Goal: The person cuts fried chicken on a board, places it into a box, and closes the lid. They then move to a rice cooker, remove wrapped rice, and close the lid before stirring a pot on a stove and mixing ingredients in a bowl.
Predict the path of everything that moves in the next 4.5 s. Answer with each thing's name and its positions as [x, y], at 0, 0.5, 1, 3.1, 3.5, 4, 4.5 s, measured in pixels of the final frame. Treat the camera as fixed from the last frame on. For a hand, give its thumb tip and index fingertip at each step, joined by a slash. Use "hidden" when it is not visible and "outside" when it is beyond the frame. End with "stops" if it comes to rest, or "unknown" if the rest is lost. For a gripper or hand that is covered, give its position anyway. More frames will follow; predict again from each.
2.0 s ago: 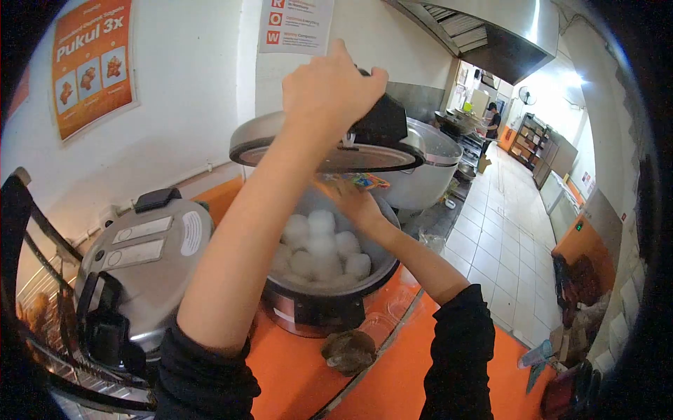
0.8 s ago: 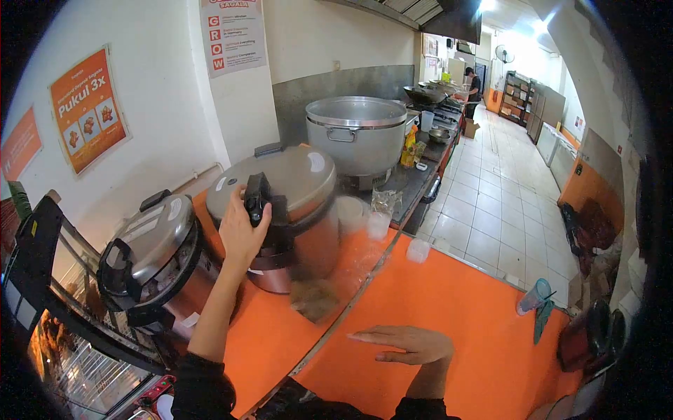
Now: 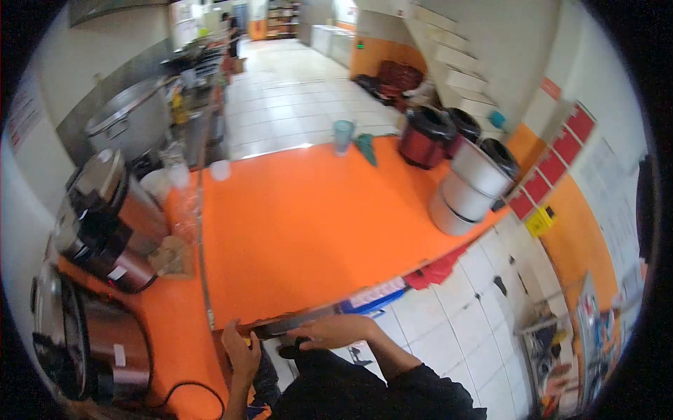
left hand: [252, 335]/[238, 322] [408, 363]/[413, 348] [504, 336]/[510, 325] [479, 216]/[479, 219] [463, 186]/[463, 190] [426, 160]/[427, 163] [389, 140]/[390, 144]
right hand: [304, 351]/[291, 334] [535, 402]/[500, 413] [583, 324]/[573, 318] [488, 174]/[484, 176] [467, 149]/[465, 151] [435, 127]/[433, 130] [389, 109]/[391, 111]

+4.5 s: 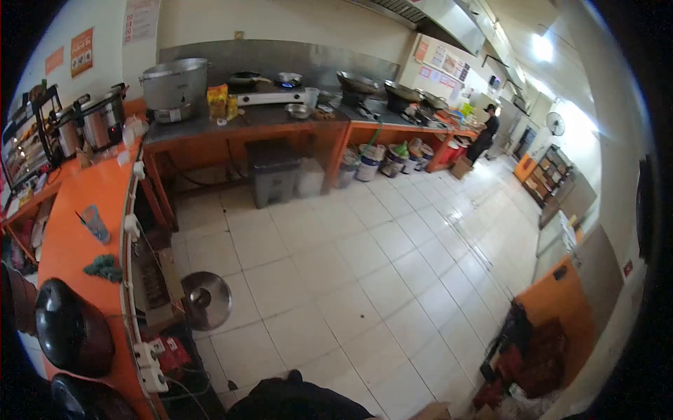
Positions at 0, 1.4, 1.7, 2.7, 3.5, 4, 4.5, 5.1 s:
metal fork: hidden [305, 102] [302, 110] [299, 67] [296, 69] [291, 71] [301, 61] [312, 52]
clear plastic measuring jug: [311, 99] [311, 99] [311, 99] [311, 99] [311, 99] [311, 99] [312, 96] [298, 82]
left hand: [241, 384]/[241, 386] [268, 168]/[269, 171] [271, 116]/[273, 118] [284, 104]/[282, 100] [288, 98]/[286, 99] [295, 92]/[295, 92] [308, 92]/[306, 93] [291, 78]/[291, 81]
right hand: [376, 395]/[373, 399] [322, 110]/[322, 109] [307, 110]/[308, 110] [305, 67]/[307, 68] [298, 66]/[299, 67] [293, 69]/[293, 70] [307, 62]/[307, 63] [322, 54]/[322, 54]

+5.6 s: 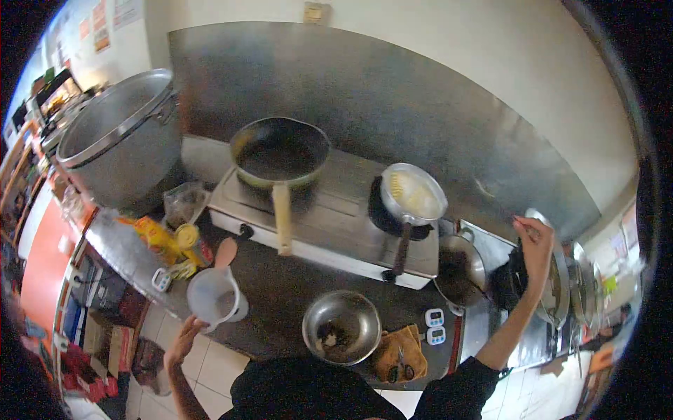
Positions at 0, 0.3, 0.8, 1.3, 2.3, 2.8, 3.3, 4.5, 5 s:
metal fork: [500, 205] [501, 229] [495, 273] [468, 218] [435, 184] [428, 184] [415, 194] [423, 194] [435, 187]
left hand: [197, 324]/[202, 321] [225, 302]/[216, 290] [395, 285]/[385, 296] [396, 281]/[384, 289] [404, 261]/[402, 267] stops
right hand: [519, 224]/[520, 219] [518, 254]/[519, 248] [505, 294]/[506, 290] [484, 232]/[485, 230] [452, 180]/[451, 180] [437, 181]/[439, 181] [427, 201]/[428, 200] [436, 198]/[437, 198] [450, 189]/[451, 190]

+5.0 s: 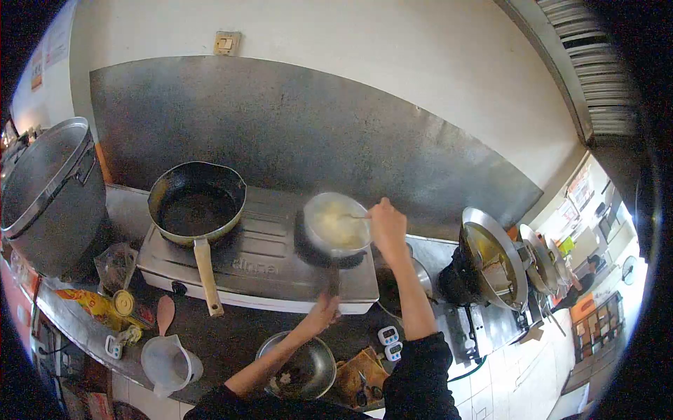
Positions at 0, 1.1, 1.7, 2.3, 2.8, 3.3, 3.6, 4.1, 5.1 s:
metal fork: [359, 217] [345, 233] [348, 231] [371, 205] [365, 213] [360, 224] [353, 235] [353, 231] [348, 231]
right hand: [374, 217]/[376, 217] [355, 235]/[359, 234] [361, 231]/[364, 231] [395, 202]/[393, 204] [380, 207]/[381, 207] [375, 223]/[374, 221] [361, 245]/[364, 243] [368, 230]/[370, 229] [363, 227]/[369, 226]

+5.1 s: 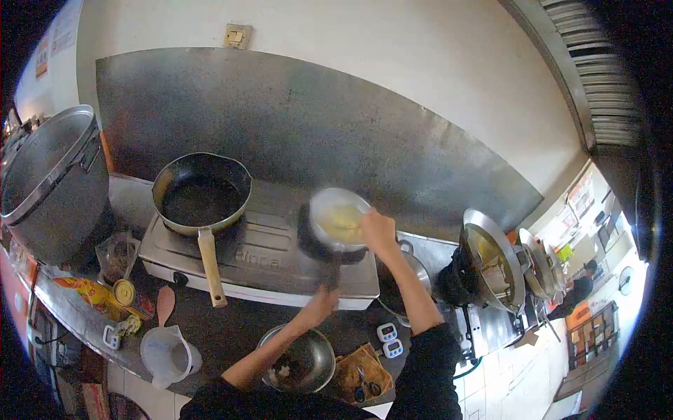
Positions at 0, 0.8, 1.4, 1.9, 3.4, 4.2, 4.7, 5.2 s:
metal fork: [352, 227] [358, 214] [342, 226] [347, 224] [333, 216] [350, 213] [357, 217] [357, 219]
right hand: [367, 224]/[372, 223] [372, 208]/[375, 205] [354, 228]/[354, 224] [351, 226]/[354, 224] [346, 207]/[350, 209] [358, 208]/[363, 210] [370, 212]/[373, 211] [366, 209]/[368, 209]

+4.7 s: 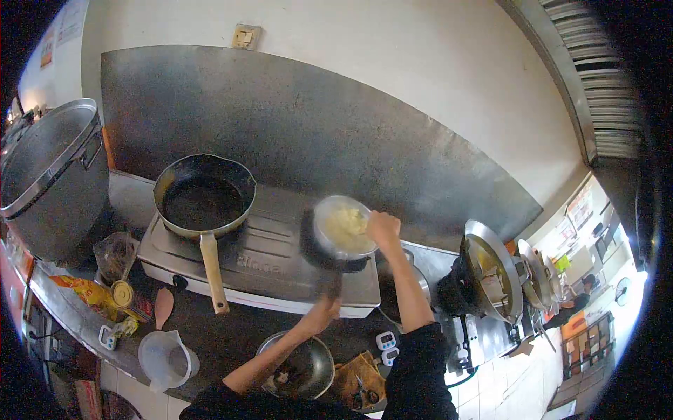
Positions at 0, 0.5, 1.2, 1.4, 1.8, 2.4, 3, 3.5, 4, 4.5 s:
metal fork: [362, 226] [361, 228] [364, 228] [363, 228] [362, 231] [360, 218] [360, 231] [390, 191] [359, 231] [351, 228]
right hand: [375, 221]/[377, 220] [370, 218]/[372, 218] [376, 221]/[379, 220] [375, 221]/[379, 220] [370, 219]/[373, 220] [373, 209]/[374, 210] [370, 218]/[373, 216] [394, 178]/[394, 175] [371, 227]/[375, 225] [362, 219]/[363, 219]

